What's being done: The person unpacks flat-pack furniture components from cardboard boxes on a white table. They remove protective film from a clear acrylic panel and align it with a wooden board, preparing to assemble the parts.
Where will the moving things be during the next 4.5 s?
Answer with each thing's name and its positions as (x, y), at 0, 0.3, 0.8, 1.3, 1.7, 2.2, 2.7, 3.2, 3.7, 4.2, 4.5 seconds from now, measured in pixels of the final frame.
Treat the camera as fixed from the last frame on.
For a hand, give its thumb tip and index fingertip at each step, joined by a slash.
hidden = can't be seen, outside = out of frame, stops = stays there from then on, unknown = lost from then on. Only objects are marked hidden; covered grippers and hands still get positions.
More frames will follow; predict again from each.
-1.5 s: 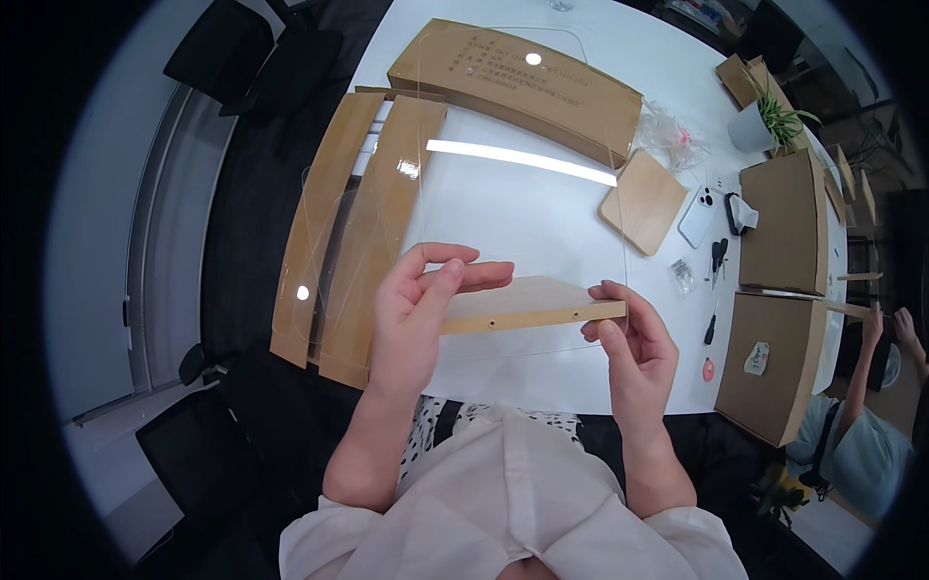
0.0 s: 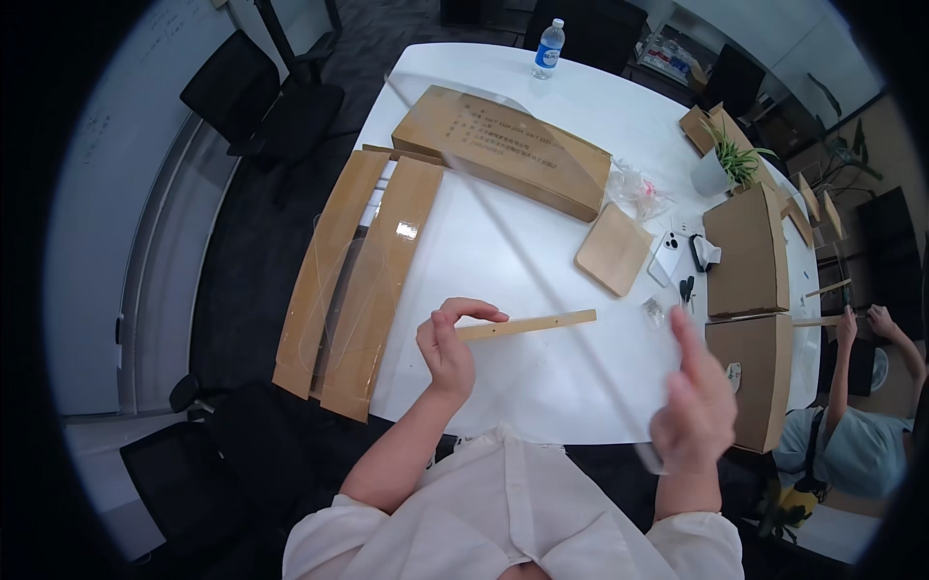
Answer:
clear rectangular acrylic panel: (530, 261) (522, 248) (527, 241) (526, 253) (524, 233) (525, 229) (523, 228) (522, 229) (523, 230) (529, 234) (534, 234)
left hand: (433, 308)/(489, 315) (419, 320)/(499, 301) (480, 307)/(501, 282) (472, 312)/(496, 290) (458, 347)/(473, 312) (508, 369)/(473, 324) (507, 354)/(471, 318) (490, 337)/(471, 314) (478, 324)/(477, 317) (471, 322)/(472, 316) (469, 323)/(470, 316)
right hand: (648, 379)/(652, 359) (537, 376)/(524, 361) (512, 373)/(500, 347) (595, 289)/(588, 286) (600, 279)/(587, 293) (599, 264)/(589, 279) (599, 265)/(587, 281) (599, 262)/(587, 277) (600, 264)/(587, 277) (636, 272)/(610, 261) (596, 337)/(583, 314)

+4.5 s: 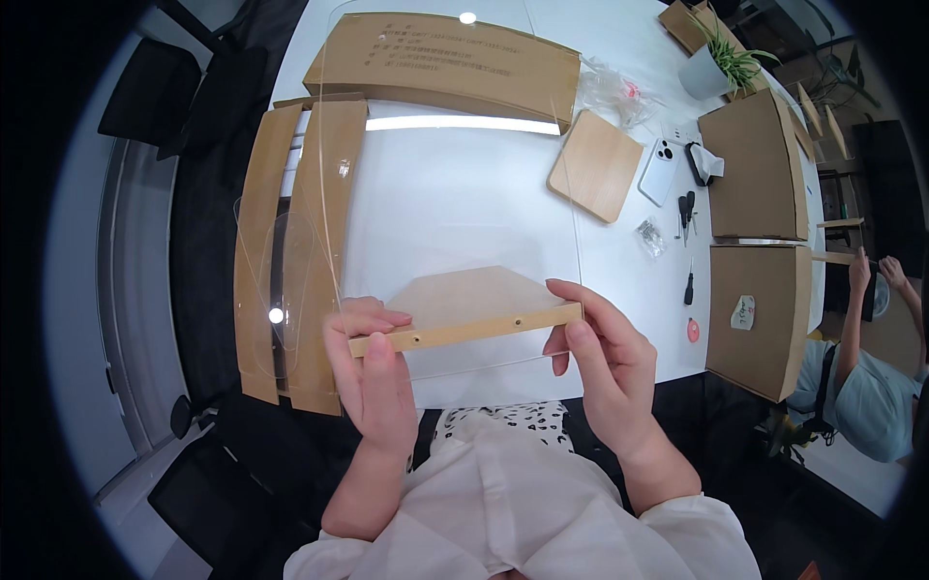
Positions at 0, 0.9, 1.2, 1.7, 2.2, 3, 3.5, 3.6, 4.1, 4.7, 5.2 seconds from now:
long rectangular wooden board: (472, 304) (471, 307) (466, 307) (466, 307) (469, 304) (470, 308) (460, 311) (462, 306) (464, 310) (446, 265) (457, 280)
clear rectangular acrylic panel: (457, 181) (464, 177) (448, 177) (424, 179) (433, 167) (457, 163) (441, 170) (439, 168) (443, 185) (625, 138) (490, 268)
left hand: (380, 340)/(383, 325) (380, 347)/(384, 335) (386, 347)/(388, 336) (394, 345)/(397, 332) (390, 337)/(393, 326) (383, 342)/(385, 331) (396, 366)/(389, 315) (422, 362)/(399, 292) (422, 369)/(426, 312) (419, 240)/(412, 225) (438, 241)/(430, 236)
right hand: (574, 323)/(552, 287) (583, 325)/(562, 285) (588, 322)/(563, 290) (585, 323)/(565, 294) (760, 280)/(714, 231) (545, 207)/(539, 180) (524, 215)/(526, 215) (525, 217)/(526, 217) (526, 230)/(531, 228) (676, 227)/(679, 217) (521, 310)/(525, 305)

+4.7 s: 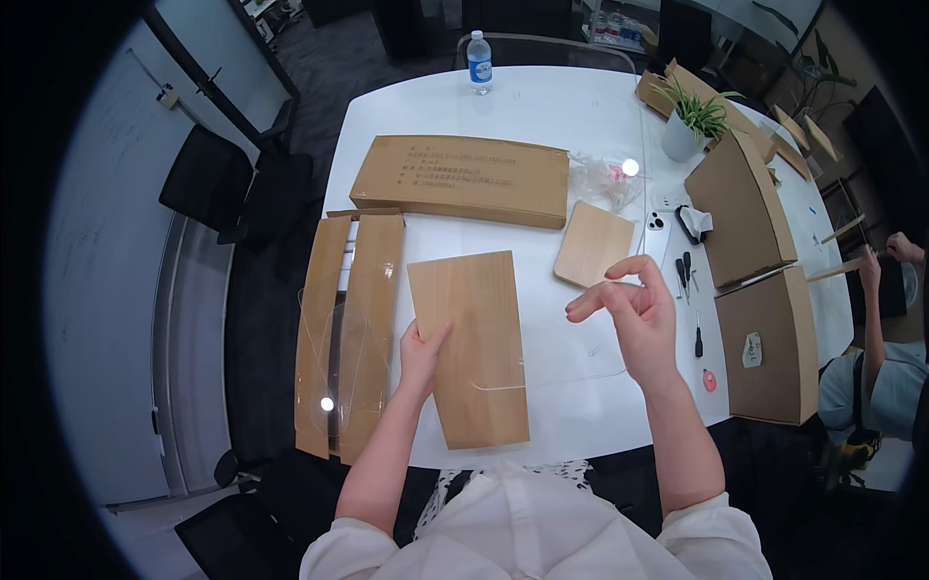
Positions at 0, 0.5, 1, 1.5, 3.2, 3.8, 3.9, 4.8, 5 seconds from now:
long rectangular wooden board: (472, 345) (488, 362) (478, 361) (489, 350) stops
clear rectangular acrylic panel: (555, 232) (509, 348) stops
small clear plastic screw bag: (651, 304) (651, 304) (651, 304) (636, 306) (610, 363) (623, 351) (624, 354) (674, 308) (674, 308)
bunch of metal screws: (651, 304) (651, 304) (651, 304) (635, 304) (613, 363) (619, 334) stops
left hand: (448, 324)/(443, 314) (469, 329)/(463, 326) (462, 335)/(431, 326) (535, 337)/(526, 319) (598, 367)/(594, 365) (613, 357)/(608, 362) (615, 360)/(610, 365) (550, 363)/(548, 363) (524, 360)/(521, 359)
right hand: (606, 283)/(609, 276) (541, 382)/(544, 378) (550, 367)/(567, 370) (642, 313)/(646, 311) (640, 329)/(639, 334) (641, 350)/(640, 353) (643, 351)/(642, 354) (631, 368)/(637, 359) (643, 350)/(644, 345)

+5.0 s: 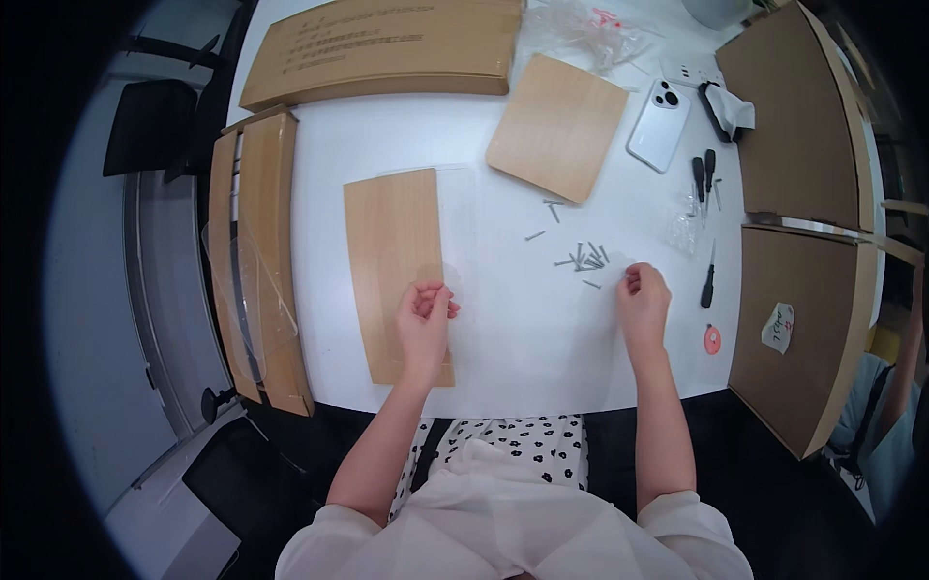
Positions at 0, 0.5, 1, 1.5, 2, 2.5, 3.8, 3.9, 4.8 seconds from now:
long rectangular wooden board: (395, 273) (395, 273) (404, 278) (403, 278) (401, 278) (351, 308) (233, 429) (247, 426) (270, 411)
clear rectangular acrylic panel: (422, 265) (422, 265) (416, 270) (425, 269) (433, 268) (502, 241) (204, 282) (197, 281) (212, 297)
left hand: (443, 288)/(441, 285) (363, 301)/(351, 286) (367, 313)/(358, 294) (377, 317)/(369, 289) (382, 296)/(366, 285) (318, 337)/(332, 334) (211, 436)/(233, 390) (221, 416)/(237, 391) (224, 394)/(234, 403)
right hand: (628, 279)/(630, 272) (516, 285)/(525, 266) (470, 283)/(473, 289) (476, 278)/(473, 287) (479, 284)/(474, 290) (603, 305)/(580, 322) (297, 313)/(314, 322) (279, 309)/(301, 320) (349, 453)/(344, 438)

